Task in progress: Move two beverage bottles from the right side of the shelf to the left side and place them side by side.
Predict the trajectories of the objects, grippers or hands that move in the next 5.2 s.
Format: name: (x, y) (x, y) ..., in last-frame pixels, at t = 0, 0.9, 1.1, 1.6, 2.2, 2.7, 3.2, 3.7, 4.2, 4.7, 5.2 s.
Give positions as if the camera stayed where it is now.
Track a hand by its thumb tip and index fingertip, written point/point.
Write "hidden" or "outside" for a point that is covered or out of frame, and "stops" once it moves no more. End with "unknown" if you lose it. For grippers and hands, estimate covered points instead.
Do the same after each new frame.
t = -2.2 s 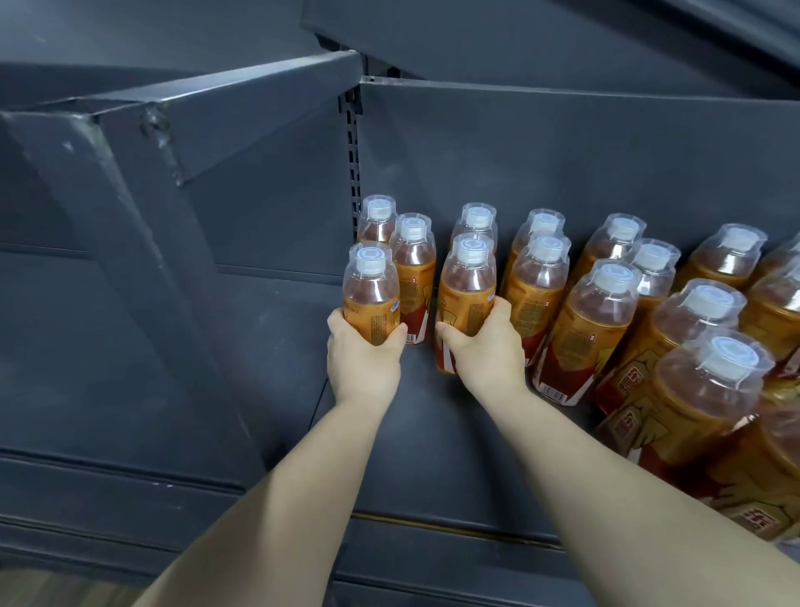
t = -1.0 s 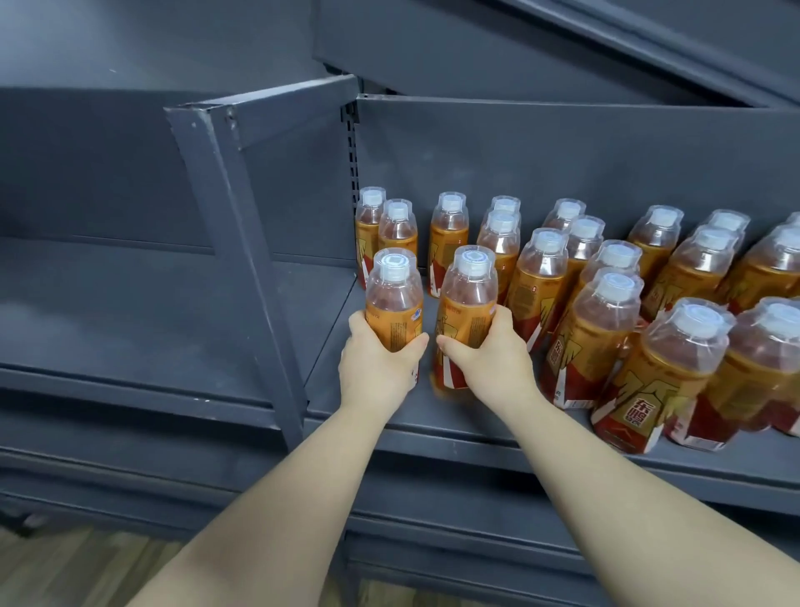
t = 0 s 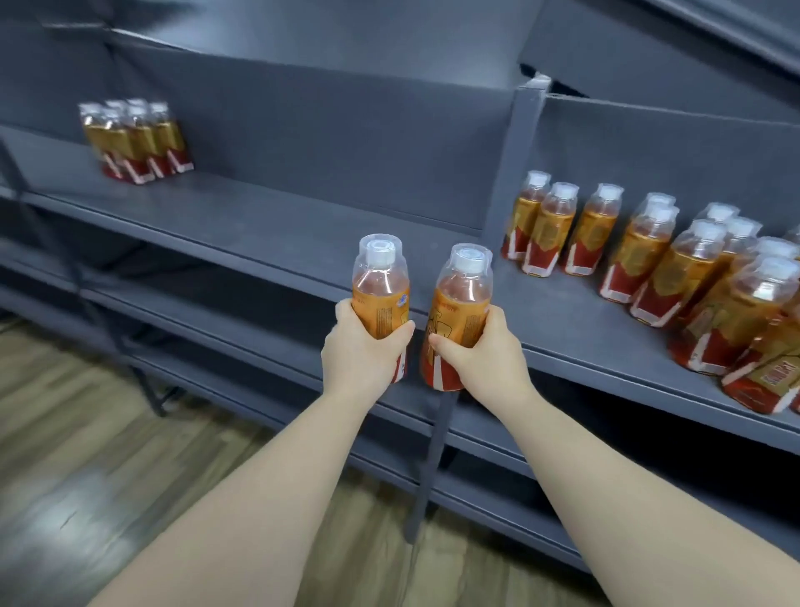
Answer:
orange drink bottle: (380, 304) (144, 302) (80, 305) outside outside outside outside (48, 141) (81, 144) (78, 143) (86, 148)
orange drink bottle: (458, 314) (222, 283) (164, 283) (67, 250) (32, 208) (20, 178) (48, 157) (102, 148) stops
left hand: (409, 314)/(365, 298) (181, 305)/(133, 309) (123, 307)/(68, 311) (11, 268)/outside outside outside (4, 164)/outside (63, 144)/(44, 141) (91, 149)/(80, 145) (89, 150)/(79, 144) (88, 158)/(85, 144)
right hand: (432, 330)/(467, 306) (203, 308)/(234, 279) (144, 309)/(177, 279) (46, 273)/(90, 245) (18, 229)/(48, 208) (4, 193)/(38, 178) (31, 168)/(67, 156) (87, 155)/(120, 147) (92, 159)/(122, 149) (83, 158)/(125, 150) (92, 161)/(124, 149)

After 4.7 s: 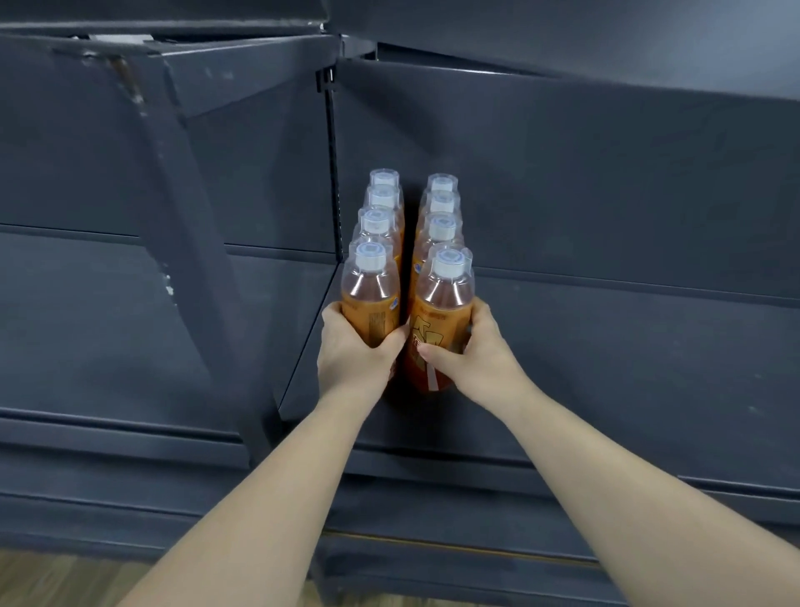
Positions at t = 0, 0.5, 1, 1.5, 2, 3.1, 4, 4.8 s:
left hand: (406, 320)/(354, 303) (395, 335)/(343, 293) (389, 335)/(345, 303) (379, 340)/(347, 300) (382, 340)/(349, 299) (395, 338)/(352, 291) (393, 355)/(344, 313) (747, 476)/(677, 400)
right hand: (411, 345)/(450, 296) (422, 345)/(461, 299) (416, 346)/(452, 301) (414, 348)/(448, 309) (409, 346)/(451, 309) (406, 338)/(451, 301) (427, 370)/(482, 327) (782, 502)/outside

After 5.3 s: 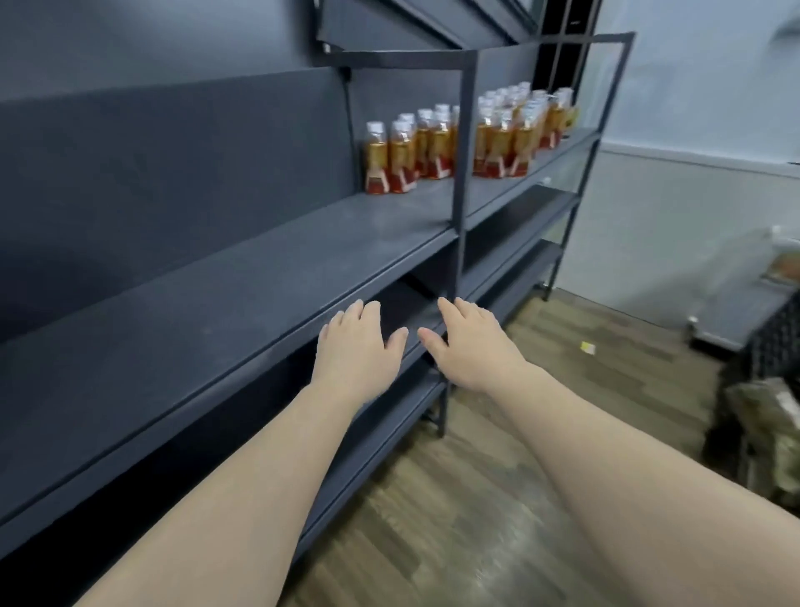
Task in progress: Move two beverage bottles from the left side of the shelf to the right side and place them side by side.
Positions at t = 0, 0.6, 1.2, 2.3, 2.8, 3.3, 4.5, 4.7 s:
left hand: (401, 325)/(374, 310) (507, 268)/(490, 261) (592, 234)/(575, 223) (535, 170)/(519, 167) (485, 163)/(462, 159) (443, 166)/(425, 168) (398, 163)/(378, 164) (391, 157)/(369, 158)
right hand: (423, 327)/(443, 300) (528, 274)/(549, 261) (609, 240)/(626, 232) (544, 170)/(548, 162) (496, 162)/(488, 154) (452, 164)/(442, 156) (405, 163)/(399, 151) (416, 163)/(409, 150)

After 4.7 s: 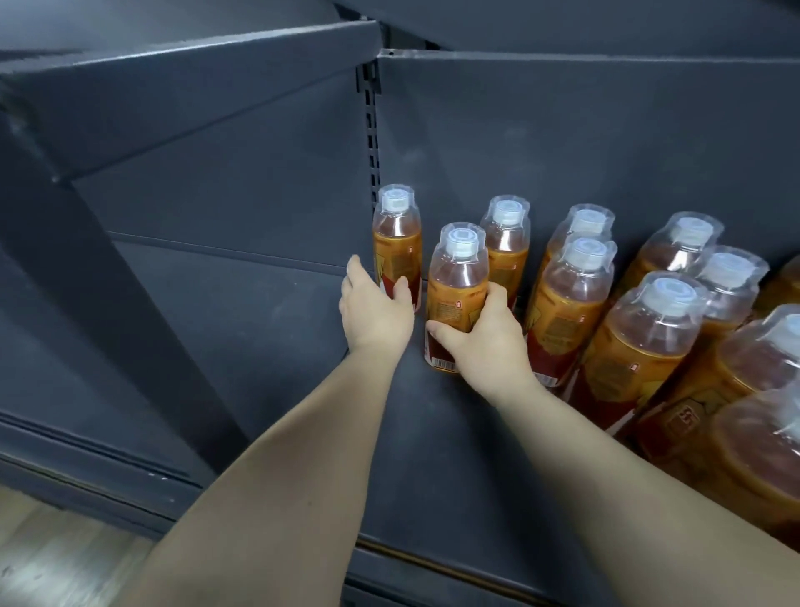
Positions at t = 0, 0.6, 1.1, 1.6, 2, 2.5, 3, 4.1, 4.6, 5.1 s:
orange drink bottle: (455, 295) (468, 298) (468, 298) (472, 307) (490, 350) (536, 534) outside outside outside outside
orange drink bottle: (398, 245) (395, 243) (393, 252) (392, 277) (393, 319) (403, 477) outside outside outside outside
left hand: (399, 274)/(349, 252) (417, 281)/(368, 246) (418, 282)/(373, 256) (424, 305)/(373, 280) (433, 354)/(371, 322) (451, 550)/(368, 460) outside/(263, 597) outside outside outside
right hand: (428, 318)/(472, 283) (439, 322)/(488, 286) (437, 323)/(490, 285) (441, 332)/(484, 302) (453, 376)/(506, 342) (476, 557)/(560, 500) outside outside outside outside

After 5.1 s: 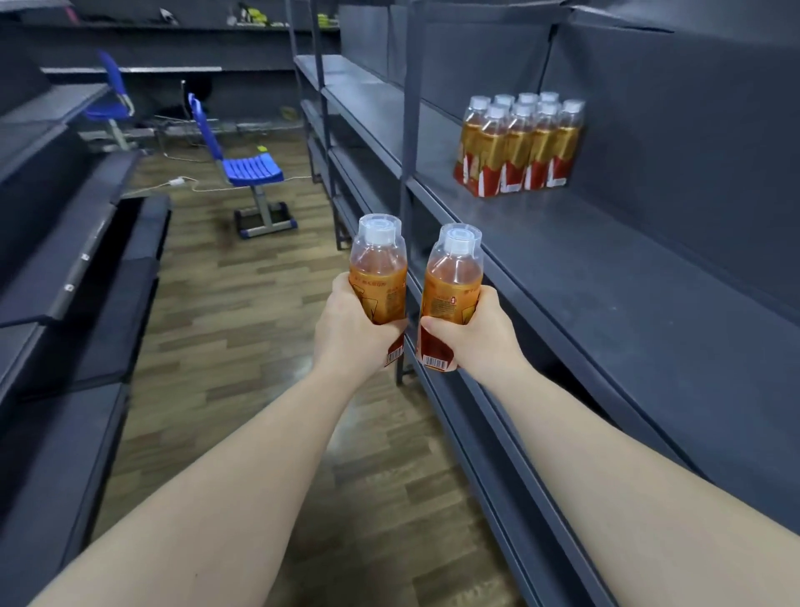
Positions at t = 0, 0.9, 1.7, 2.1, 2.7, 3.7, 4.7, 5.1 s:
orange drink bottle: (450, 295) (407, 180) (469, 157) stops
orange drink bottle: (378, 285) (349, 176) (438, 140) (444, 141) (447, 142) (447, 143) stops
left hand: (402, 318)/(364, 277) (368, 201)/(346, 178) (446, 161)/(437, 137) (447, 160)/(444, 141) (447, 163)/(448, 140) (443, 167)/(448, 140) (447, 170)/(453, 138) (448, 171)/(452, 141)
right hand: (423, 314)/(461, 288) (390, 193)/(419, 182) (453, 164)/(485, 158) (452, 162)/(485, 161) (450, 167)/(487, 162) (446, 172)/(486, 176) stops

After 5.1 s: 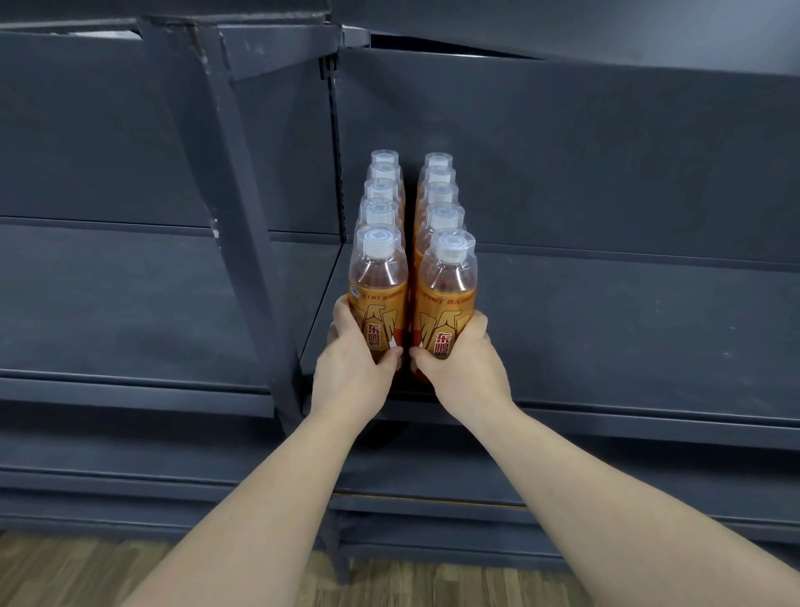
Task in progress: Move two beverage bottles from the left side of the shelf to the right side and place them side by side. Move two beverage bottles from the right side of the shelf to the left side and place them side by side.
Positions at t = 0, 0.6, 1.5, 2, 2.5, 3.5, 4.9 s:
left hand: (398, 343)/(350, 292) (400, 342)/(352, 293) (403, 347)/(341, 295) (412, 360)/(364, 329) (653, 426)/(602, 371) outside outside
right hand: (412, 344)/(460, 315) (412, 345)/(459, 315) (402, 356)/(469, 312) (462, 378)/(504, 327) (682, 435)/(687, 390) outside outside

